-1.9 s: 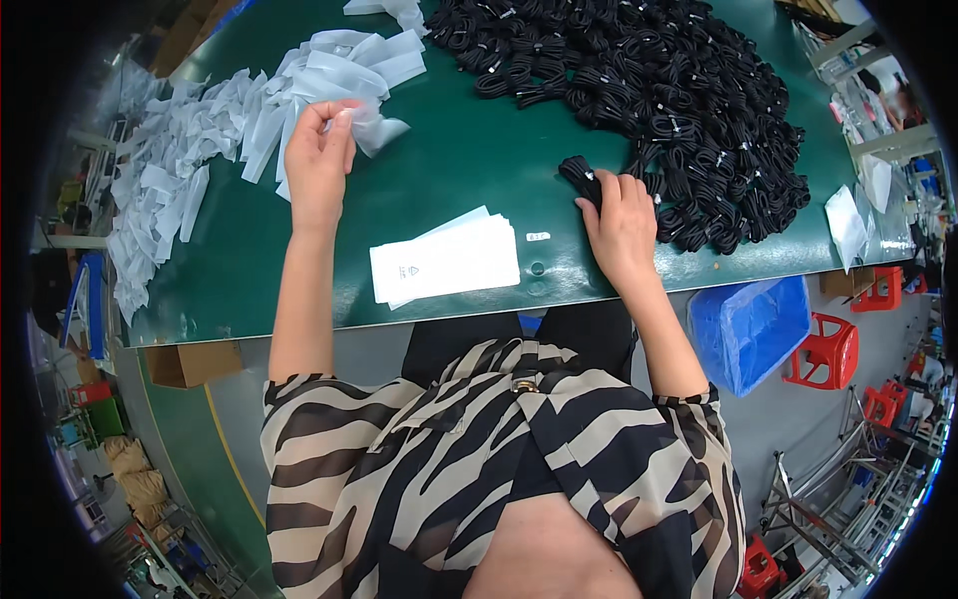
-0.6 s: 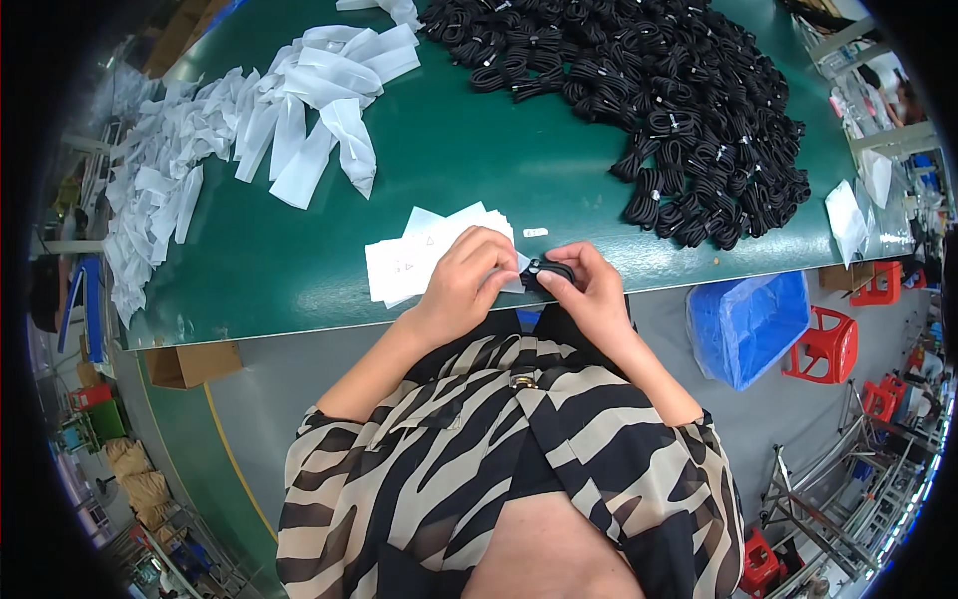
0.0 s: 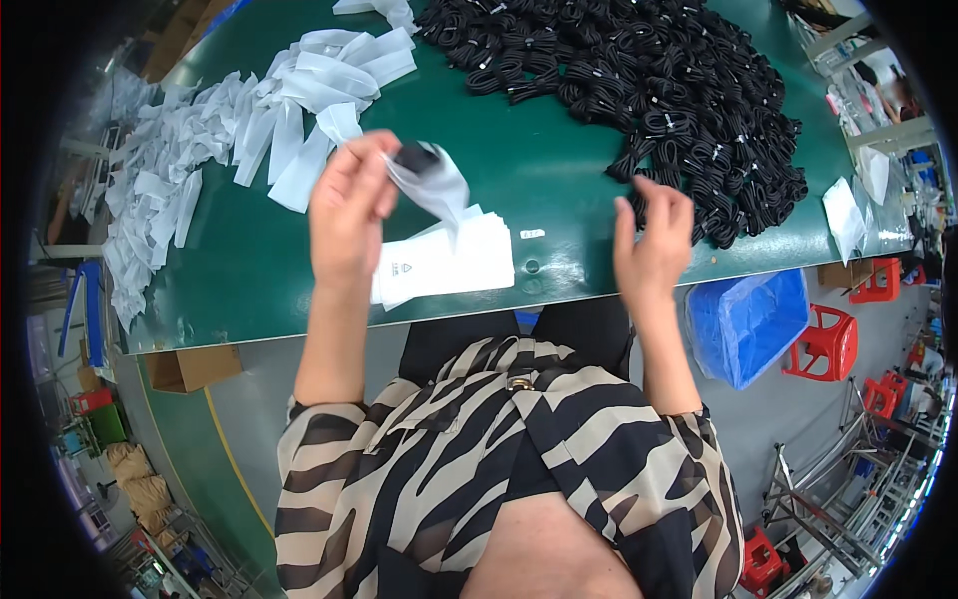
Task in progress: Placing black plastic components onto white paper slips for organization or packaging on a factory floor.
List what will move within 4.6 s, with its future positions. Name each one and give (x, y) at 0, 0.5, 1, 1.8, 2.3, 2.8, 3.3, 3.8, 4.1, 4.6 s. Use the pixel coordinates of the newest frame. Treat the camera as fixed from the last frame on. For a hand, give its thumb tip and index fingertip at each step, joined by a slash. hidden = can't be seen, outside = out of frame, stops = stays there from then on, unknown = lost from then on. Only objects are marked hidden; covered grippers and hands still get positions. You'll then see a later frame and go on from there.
coiled black cable: (418, 157) (407, 127) hidden hidden hidden hidden hidden hidden hidden hidden
white plastic sleeve: (434, 184) (397, 153) (414, 146) (344, 128) stops
coiled black cable: hidden (605, 208) (606, 206) (560, 238) (539, 274) (534, 276) (472, 157) (492, 211) (506, 222) hidden
white plastic sleeve: (446, 261) (446, 261) (446, 261) (427, 264) (431, 248) (431, 255) (440, 192) (500, 233) (508, 259) (355, 103)
left hand: (395, 165)/(399, 169) (372, 109)/(375, 110) (386, 97)/(408, 97) (500, 261)/(495, 254) (497, 260)/(493, 259) (502, 272)/(498, 268) (438, 167)/(436, 167) (476, 174)/(498, 174) (473, 181)/(493, 177) (479, 245)/(478, 228)
right hand: (620, 207)/(634, 187) (610, 220)/(621, 196) (606, 219)/(612, 200) (567, 252)/(571, 225) (544, 280)/(535, 255) (534, 287)/(527, 260) (582, 219)/(582, 199) (506, 242)/(501, 202) (526, 223)/(523, 207) (610, 173)/(617, 147)

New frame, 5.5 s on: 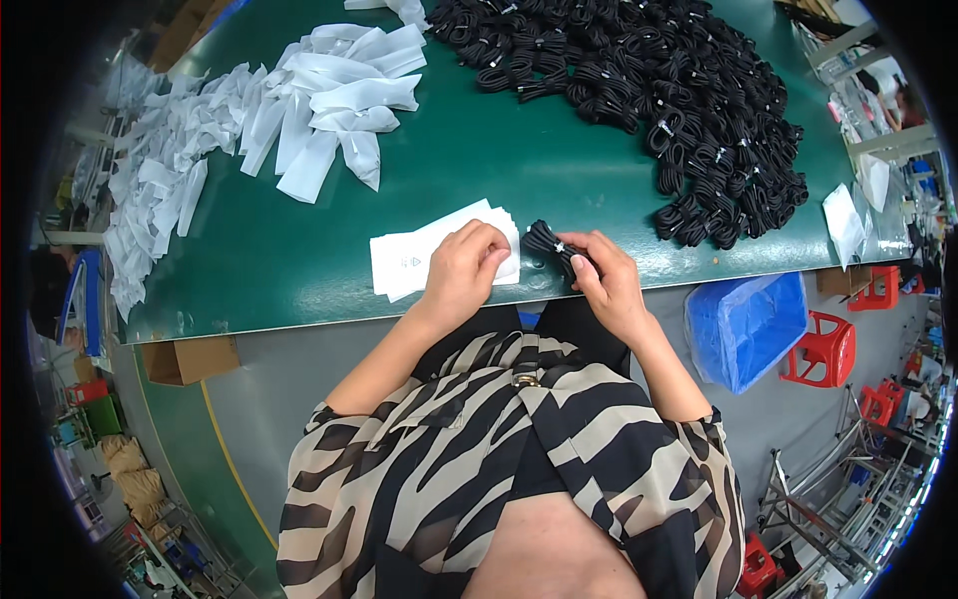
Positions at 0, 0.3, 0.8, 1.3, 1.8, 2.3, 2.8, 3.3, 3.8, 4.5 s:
coiled black cable: (558, 250) (539, 273) (550, 263) hidden hidden hidden hidden hidden hidden hidden
white plastic sleeve: (427, 255) (434, 244) (448, 229) (393, 124) (371, 137) (371, 137) (371, 137) (371, 137) hidden hidden
coiled black cable: hidden hidden hidden hidden (650, 152) (546, 260) (541, 278) (544, 268) hidden hidden
white plastic sleeve: hidden hidden hidden (452, 252) (428, 256) (429, 254) (433, 249) (474, 254) (405, 135) (372, 143)
coiled black cable: hidden hidden hidden hidden hidden (666, 164) (666, 164) (666, 164) (664, 165) (564, 243)
white plastic sleeve: hidden hidden hidden hidden hidden hidden hidden hidden (454, 254) (430, 258)
left hand: (503, 254)/(498, 250) (504, 254)/(500, 251) (515, 259)/(511, 255) (359, 107)/(350, 89) (505, 254)/(499, 249) (495, 241)/(491, 240) (505, 248)/(501, 246) (516, 256)/(512, 253) (354, 101)/(367, 89) (504, 257)/(499, 255)
right hand: (576, 256)/(562, 235) (559, 267)/(547, 255) (550, 279)/(547, 245) (655, 134)/(678, 114) (642, 173)/(656, 145) (574, 283)/(558, 244) (565, 294)/(544, 256) (554, 283)/(539, 269) (644, 160)/(664, 139) (573, 257)/(568, 224)

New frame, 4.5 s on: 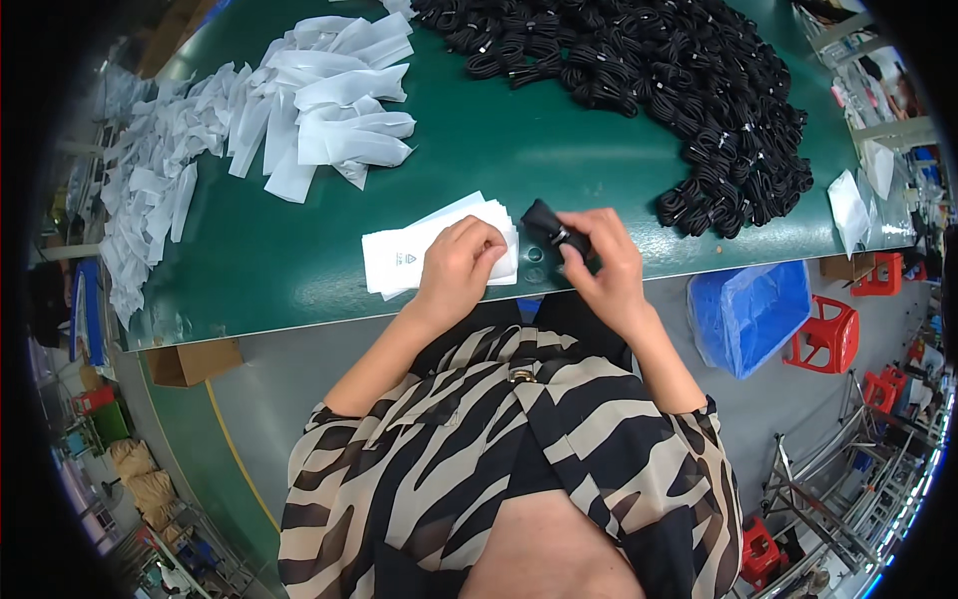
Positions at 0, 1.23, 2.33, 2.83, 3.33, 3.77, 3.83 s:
coiled black cable: (560, 235) (452, 162) hidden hidden hidden hidden hidden
white plastic sleeve: (422, 255) (454, 159) (325, 87) (325, 87) (325, 87) (325, 87) hidden
coiled black cable: hidden hidden (591, 229) (546, 269) (539, 262) hidden hidden
white plastic sleeve: hidden (450, 249) (421, 255) (424, 254) (446, 261) (435, 173) (386, 134)
left hand: (499, 250)/(494, 248) (407, 155)/(417, 160) (503, 256)/(498, 252) (503, 259)/(500, 256) (506, 252)/(498, 246) (372, 137)/(381, 128) (326, 115)/(330, 97)
right hand: (570, 249)/(564, 216) (619, 207)/(636, 182) (586, 238)/(594, 200) (543, 280)/(534, 247) (542, 277)/(552, 249) (581, 222)/(594, 176) (626, 191)/(651, 162)

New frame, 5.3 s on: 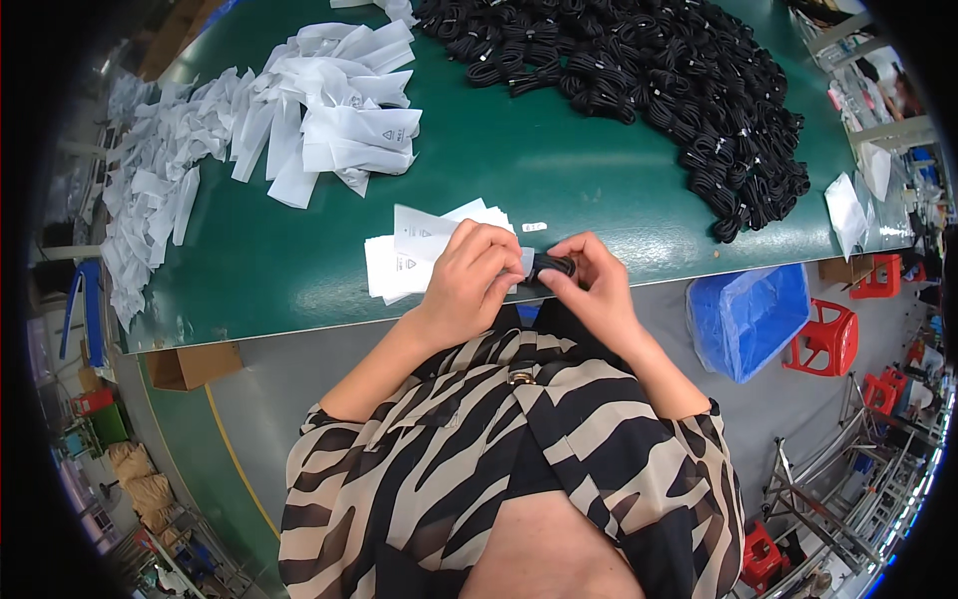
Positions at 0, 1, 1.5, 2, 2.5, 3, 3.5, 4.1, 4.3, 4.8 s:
white plastic sleeve: (442, 243) (429, 68) stops
coiled black cable: hidden (681, 209) (546, 259) (547, 280) (541, 280) (545, 292) hidden hidden hidden hidden
white plastic sleeve: hidden (419, 257) (422, 262) (432, 268) (478, 285) (472, 289) (451, 201) (431, 117) stops
coiled black cable: hidden (620, 172) (620, 172) (620, 172) (620, 172) (620, 172) (620, 172) (575, 233) (559, 261) (546, 287)
white plastic sleeve: hidden hidden hidden hidden hidden hidden (456, 261) (425, 259) (424, 260) (439, 246)
left hand: (514, 275)/(511, 270) (508, 264)/(506, 253) (498, 249)/(494, 247) (513, 268)/(512, 266) (504, 262)/(502, 264) (520, 276)/(515, 275) (407, 151)/(418, 147) (508, 261)/(503, 257) (500, 253)/(495, 252) (506, 269)/(506, 267)
right hand: (545, 277)/(550, 260) (677, 222)/(696, 199) (563, 279)/(560, 251) (550, 285)/(549, 267) (554, 279)/(557, 273) (543, 298)/(551, 276) (594, 206)/(612, 182) (578, 248)/(592, 231) (567, 269)/(579, 250) (545, 297)/(549, 283)

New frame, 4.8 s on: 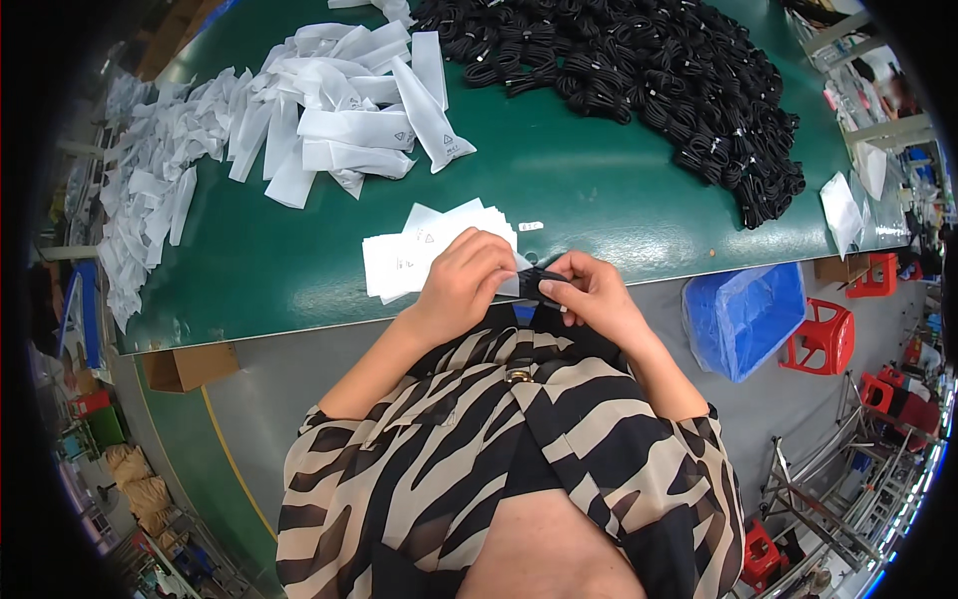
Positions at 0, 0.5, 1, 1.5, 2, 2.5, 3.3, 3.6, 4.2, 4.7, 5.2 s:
coiled black cable: (543, 286) (542, 270) (515, 208) hidden hidden hidden hidden hidden hidden hidden hidden
white plastic sleeve: (437, 244) (457, 265) (494, 237) (513, 242) (347, 101) (401, 66) (401, 66) (401, 66) (401, 66) hidden hidden
coiled black cable: hidden hidden hidden hidden hidden (568, 203) (546, 271) (507, 221) hidden hidden hidden
white plastic sleeve: hidden hidden hidden hidden (442, 258) (422, 259) (433, 245) (495, 230) (455, 153) (420, 93) hidden
pile of white sleeved cables: (332, 108) (332, 108) (332, 108) (332, 108) (332, 108) (332, 108) (332, 108) (332, 108) (332, 108) (327, 92) (276, 91)
left hand: (504, 268)/(503, 266) (505, 252)/(497, 250) (503, 204)/(496, 211) (492, 172)/(521, 171) (319, 88)/(324, 75) (507, 265)/(501, 259) (510, 260)/(501, 257) (489, 218)/(486, 217) (443, 122)/(452, 127) (414, 159)/(389, 92) (348, 144)/(317, 91)
right hand: (542, 297)/(546, 283) (537, 283)/(534, 256) (508, 254)/(517, 223) (520, 210)/(514, 196) (612, 110)/(625, 92) (585, 213)/(575, 196) (540, 284)/(536, 253) (532, 251)/(546, 228) (503, 176)/(500, 139) (427, 116)/(438, 73) (325, 97)/(325, 71)

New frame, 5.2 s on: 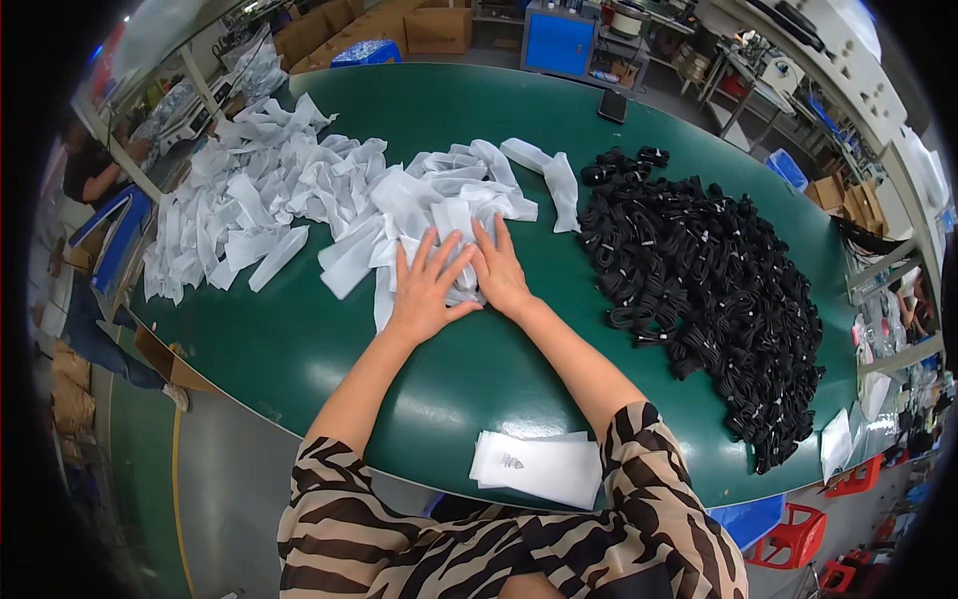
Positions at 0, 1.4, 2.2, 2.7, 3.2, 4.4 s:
pile of white sleeved cables: (427, 222) (431, 218) (431, 250) stops
coiled black cable: hidden (592, 196) (592, 369) (634, 454) (605, 474) hidden
white plastic sleeve: (539, 467) (539, 467) (539, 467) (513, 453) (513, 451) (519, 353)
left hand: (472, 314)/(471, 254) (459, 310)/(457, 255) (516, 484)/(546, 441) (575, 473)/(577, 460) (573, 455)/(571, 453) (567, 444)/(568, 430)
right hand: (467, 255)/(473, 224) (570, 233)/(579, 208) (593, 381)/(599, 351) (631, 464)/(651, 448) (612, 481)/(622, 474) (620, 427)/(642, 414)

